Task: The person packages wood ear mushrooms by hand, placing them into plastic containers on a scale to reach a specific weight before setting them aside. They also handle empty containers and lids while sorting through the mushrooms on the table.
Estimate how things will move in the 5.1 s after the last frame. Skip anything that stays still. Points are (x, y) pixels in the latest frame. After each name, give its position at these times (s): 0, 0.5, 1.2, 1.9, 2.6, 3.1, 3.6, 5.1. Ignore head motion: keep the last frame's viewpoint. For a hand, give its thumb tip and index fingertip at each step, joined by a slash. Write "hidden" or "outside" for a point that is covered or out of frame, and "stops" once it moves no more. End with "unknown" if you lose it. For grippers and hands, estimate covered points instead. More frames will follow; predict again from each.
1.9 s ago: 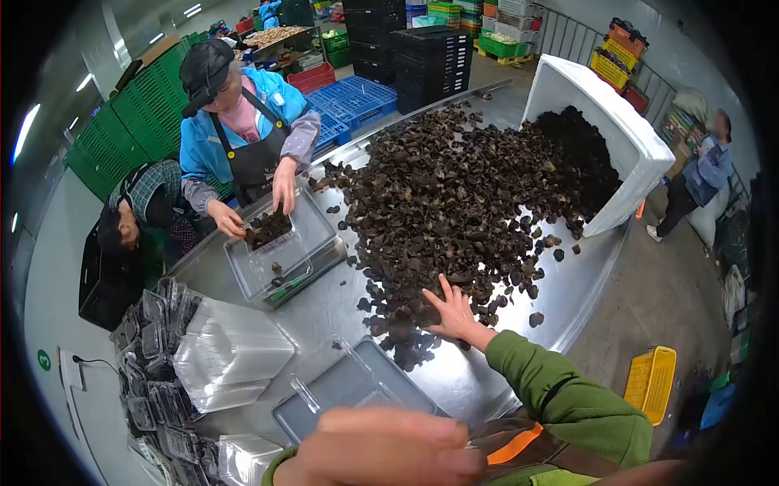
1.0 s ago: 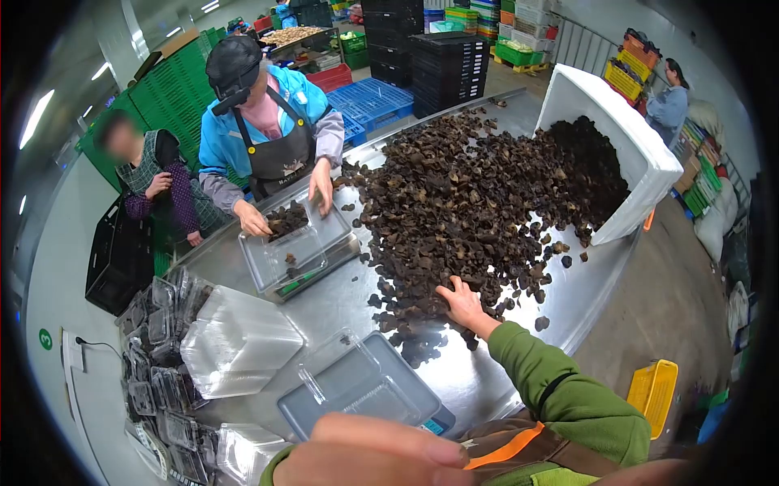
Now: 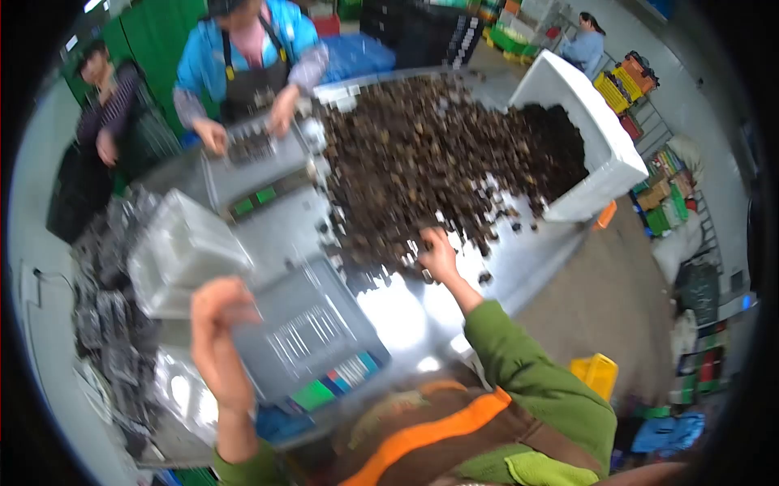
handful of wood ear mushrooms: (422, 245) (302, 322) (307, 341) stops
wood ear mushroom piece: hidden hidden hidden (266, 304) (284, 311) (262, 325) (259, 329) hidden
left hand: (220, 343)/(236, 290) (340, 366)/(270, 328) (327, 358)/(274, 327) (261, 314)/(263, 296) (281, 323)/(283, 313) (256, 327)/(252, 316) (251, 330)/(250, 321) (300, 336)/(247, 321)
right hand: (416, 251)/(421, 236) (309, 340)/(293, 319) (306, 331)/(302, 308) (320, 302)/(315, 297) (318, 316)/(315, 307) (510, 101)/(513, 105) (344, 342)/(335, 323) (290, 258)/(298, 252)

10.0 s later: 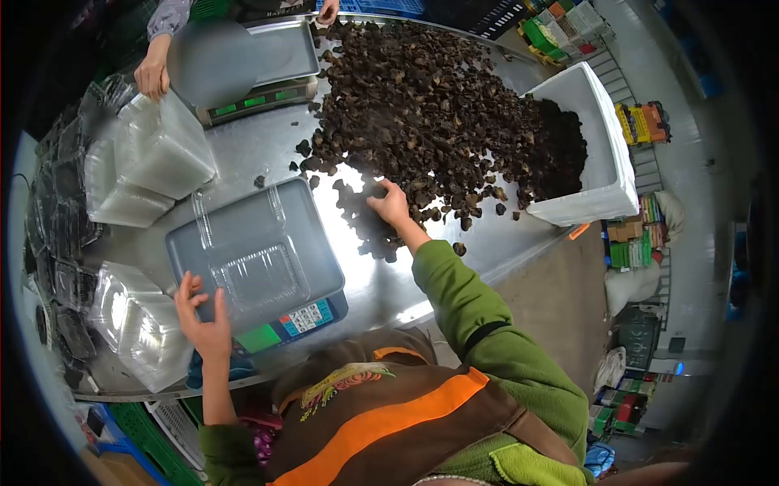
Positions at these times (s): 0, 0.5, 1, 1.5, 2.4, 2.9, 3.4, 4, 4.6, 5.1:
clear plastic clamshell container: (252, 253) (252, 253) (259, 247) (251, 254) (251, 254) (251, 254) (249, 246) (249, 272) (256, 266) (251, 253)
handful of wood ear mushrooms: (376, 192) (255, 267) (260, 264) (260, 264) (260, 264) (260, 264) (260, 264) (260, 264) (255, 258) (255, 245)
left hand: (220, 294)/(187, 270) (285, 304)/(227, 258) (279, 287)/(238, 250) (165, 294)/(146, 285) (172, 299)/(164, 292) (159, 279)/(148, 268) (190, 230)/(181, 230) (171, 253)/(198, 241) (241, 314)/(226, 296) (232, 300)/(239, 302)
right hand: (369, 199)/(376, 181) (258, 291)/(252, 263) (380, 225)/(389, 210) (380, 251)/(385, 239) (322, 230)/(325, 209) (387, 254)/(402, 236) (361, 254)/(363, 247) (292, 295)/(292, 276) (305, 262)/(307, 254) (300, 250)/(299, 256)

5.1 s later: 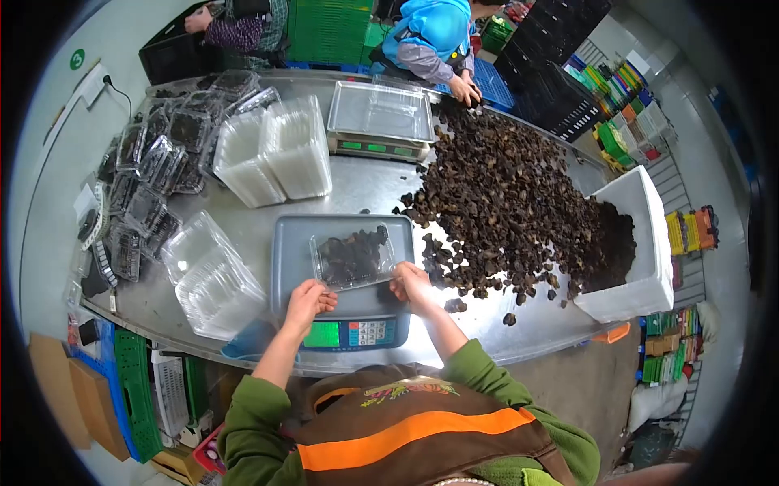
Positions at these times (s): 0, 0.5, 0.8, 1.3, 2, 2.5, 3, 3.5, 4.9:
small white plastic basket: (91, 216) (91, 216) (91, 216) (91, 216) (91, 216) (102, 224) (106, 218) (108, 211) (96, 183)
closed container of mushrooms: hidden hidden hidden hidden hidden (106, 261) (106, 261) (106, 261) (100, 239)
left hand: (322, 286)/(327, 291) (197, 245)/(203, 241) (225, 319)/(222, 313) (204, 337)/(178, 314) (90, 279)/(93, 284) (98, 243)/(101, 245) (97, 236)/(100, 237) (99, 225)/(100, 225) (100, 244)/(97, 245)
right hand: (394, 269)/(390, 274) (390, 291)/(387, 284) (421, 292)/(420, 291) (388, 273)/(386, 268) (373, 239)/(374, 238) (271, 250)/(278, 250) (237, 245)/(244, 245) (226, 239)/(234, 240) (240, 276)/(247, 275)

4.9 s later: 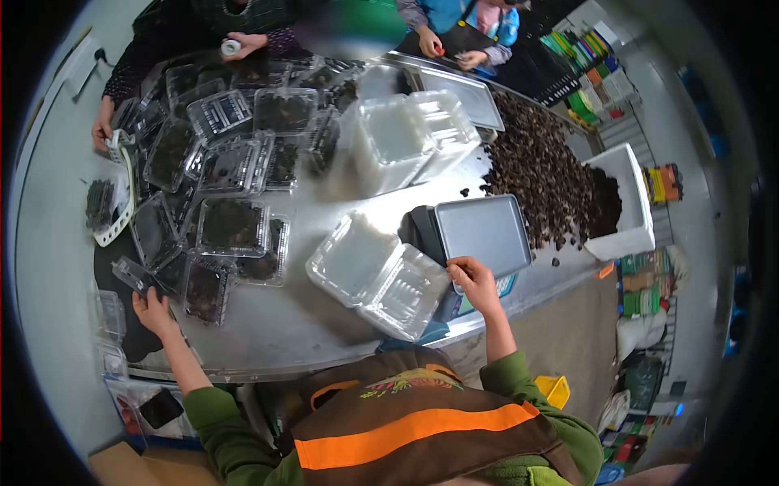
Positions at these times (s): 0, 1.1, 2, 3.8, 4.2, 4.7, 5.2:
left hand: (148, 287)/(138, 289) (415, 308)/(407, 304) (585, 247)/(584, 245) unknown
right hand: (453, 267)/(450, 265) (543, 286)/(540, 284) (580, 236)/(570, 222) unknown

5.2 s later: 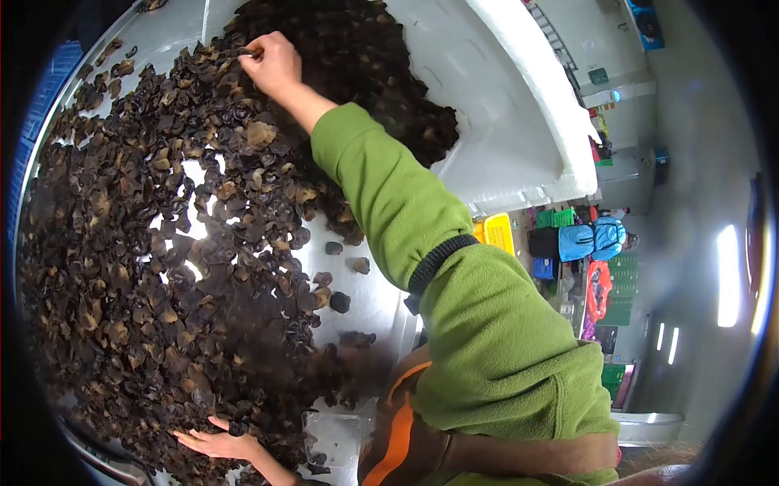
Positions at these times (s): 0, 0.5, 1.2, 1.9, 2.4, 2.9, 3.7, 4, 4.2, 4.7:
handful of wood ear mushrooms: hidden hidden hidden hidden hidden hidden (258, 413) outside outside outside
left hand: (205, 419)/(181, 429) (209, 418)/(186, 429) (211, 418)/(185, 428) (210, 421)/(185, 428) (182, 427)/(162, 435) (270, 467)/(251, 474) outside outside outside outside
right hand: (241, 61)/(250, 54) (226, 319)/(222, 300) (332, 360)/(323, 355) (341, 300)/(330, 271) (137, 319)/(139, 277) (281, 434)/(229, 423) (261, 422)/(243, 410) outside outside outside

